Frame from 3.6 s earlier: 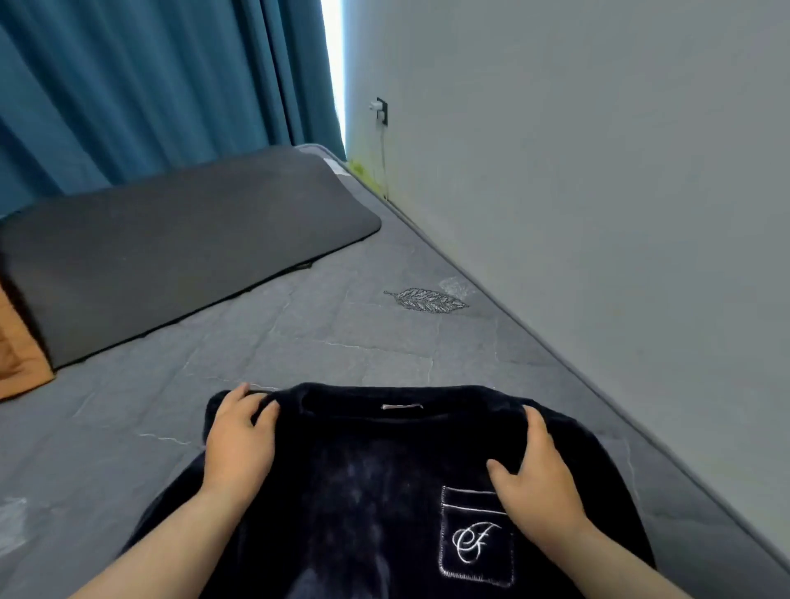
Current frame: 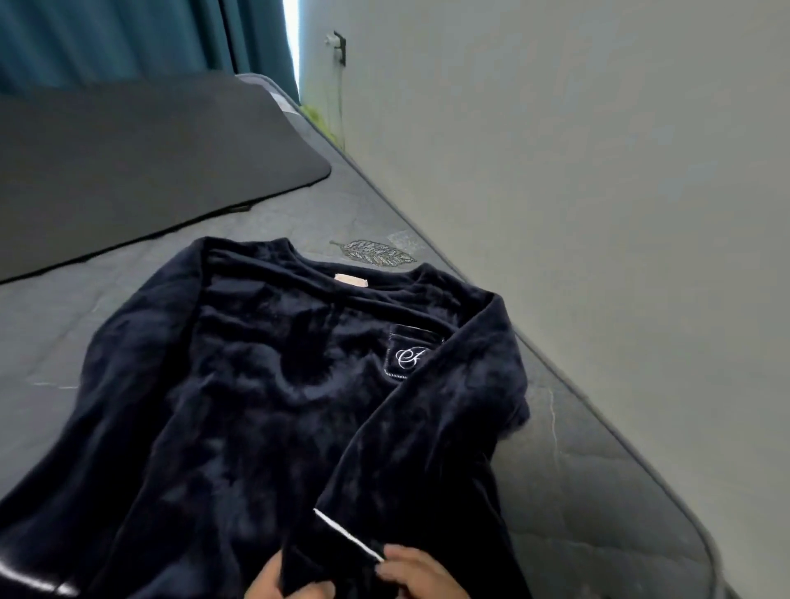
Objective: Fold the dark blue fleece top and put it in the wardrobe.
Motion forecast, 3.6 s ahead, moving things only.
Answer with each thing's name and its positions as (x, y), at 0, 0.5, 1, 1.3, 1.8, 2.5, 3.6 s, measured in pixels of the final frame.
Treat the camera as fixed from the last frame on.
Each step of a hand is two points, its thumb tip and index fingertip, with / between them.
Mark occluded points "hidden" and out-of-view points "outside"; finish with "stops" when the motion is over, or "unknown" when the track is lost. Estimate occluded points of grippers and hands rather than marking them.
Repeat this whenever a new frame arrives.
dark blue fleece top: hidden hidden (319, 370) (320, 358) (310, 404) (290, 472) (292, 501)

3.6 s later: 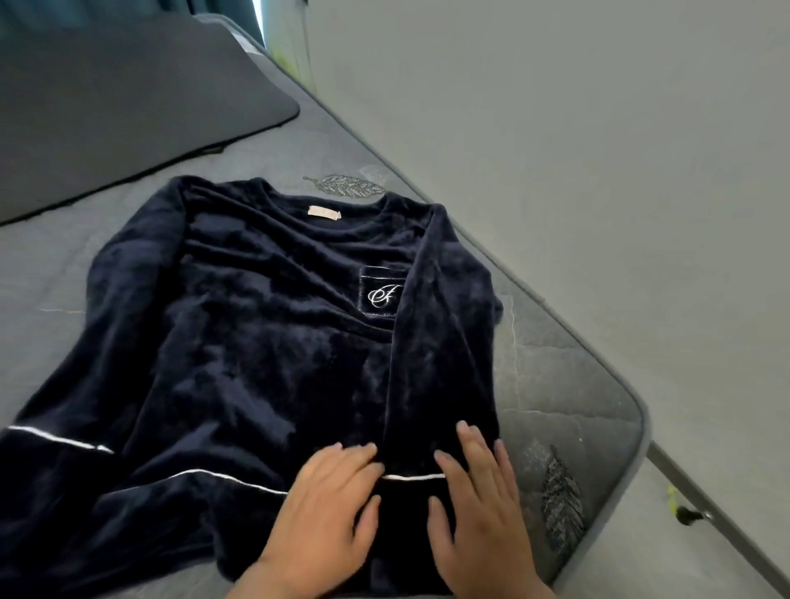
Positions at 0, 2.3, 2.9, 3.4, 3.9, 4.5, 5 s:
dark blue fleece top: (284, 377) (185, 259) (239, 262) (283, 264) (293, 284) (290, 323) (298, 343)
left hand: (378, 507)/(384, 468) (81, 237)/(104, 248) unknown
right hand: (432, 504)/(433, 454) (226, 288)/(225, 249) unknown

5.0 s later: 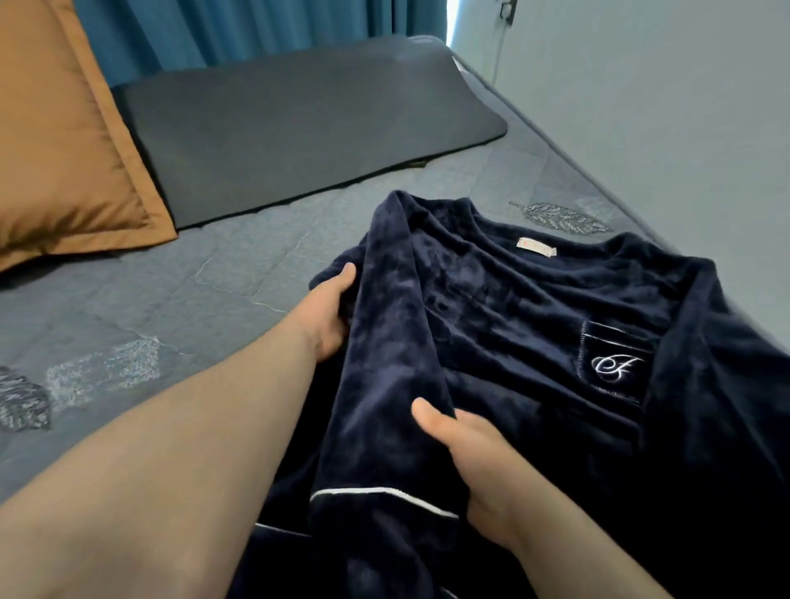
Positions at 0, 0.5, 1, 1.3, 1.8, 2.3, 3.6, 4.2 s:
dark blue fleece top: (518, 414) (508, 443) (499, 461) (501, 467) (507, 492) (550, 476) (694, 532) (680, 572)
left hand: (359, 265)/(372, 278) (338, 422)/(333, 414) (254, 557)/(234, 529) (261, 561)/(243, 525) (288, 592)/(291, 555) (386, 411)/(384, 334) outside/(574, 559) outside
right hand: (412, 406)/(394, 414) (366, 480)/(365, 478) (328, 561)/(366, 525) outside/(332, 556) (299, 564)/(304, 529) outside/(317, 506) outside outside

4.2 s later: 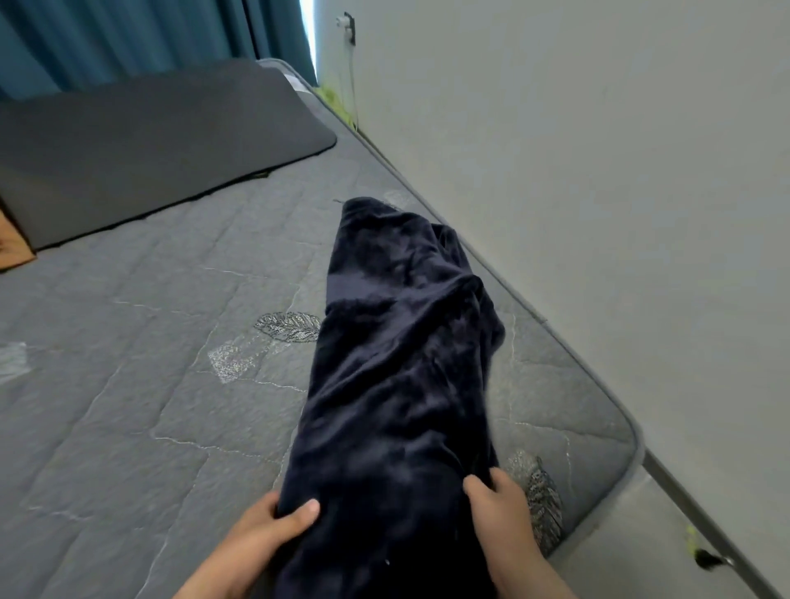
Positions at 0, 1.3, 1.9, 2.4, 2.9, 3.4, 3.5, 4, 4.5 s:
dark blue fleece top: (395, 408) outside (394, 433) (391, 437) (392, 440) (392, 440) (392, 440) (394, 446) (363, 462)
left hand: (336, 514)/(321, 505) outside (307, 359)/(315, 360) (390, 439)/(379, 394) (386, 454)/(372, 399) (387, 445)/(368, 402) (385, 444)/(367, 401) (310, 535)/(312, 521) (251, 533)/(296, 508)
right hand: (462, 483)/(467, 498) outside (504, 364)/(489, 352) (424, 407)/(431, 372) (420, 425)/(424, 384) (421, 425)/(425, 382) (425, 422)/(428, 381) outside/(444, 519) outside/(362, 529)

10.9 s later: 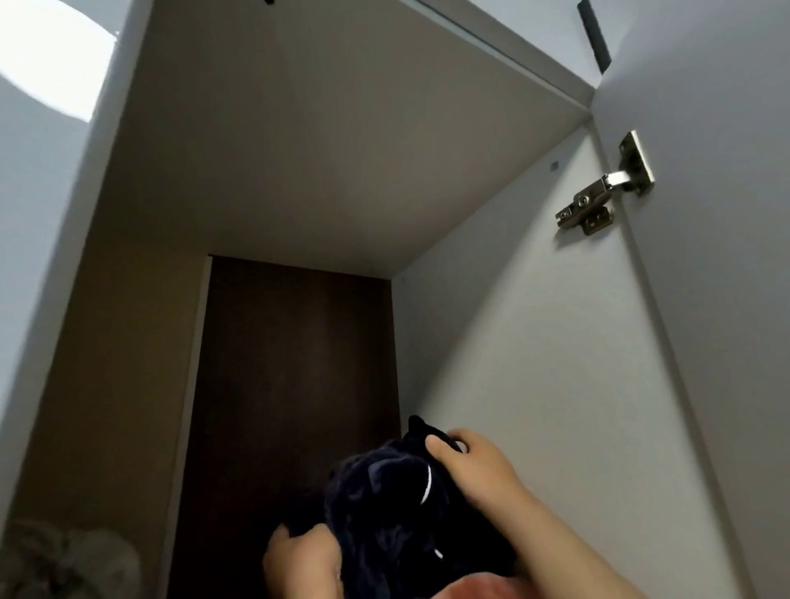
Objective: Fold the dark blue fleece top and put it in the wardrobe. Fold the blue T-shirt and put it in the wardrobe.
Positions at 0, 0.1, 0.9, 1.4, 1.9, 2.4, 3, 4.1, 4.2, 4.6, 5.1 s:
dark blue fleece top: (395, 519) (389, 517) (364, 519) (355, 519) (339, 583) (339, 583) (339, 583) hidden hidden hidden hidden
left hand: (356, 509)/(337, 518) (332, 531)/(318, 531) (417, 528)/(328, 517) (394, 541)/(321, 523) (429, 488)/(422, 443) (567, 529)/(569, 475) outside unknown
right hand: (430, 437)/(437, 447) (402, 428)/(402, 423) (395, 517)/(399, 484) (386, 516)/(410, 499) (474, 503)/(457, 443) (619, 590)/(584, 520) unknown

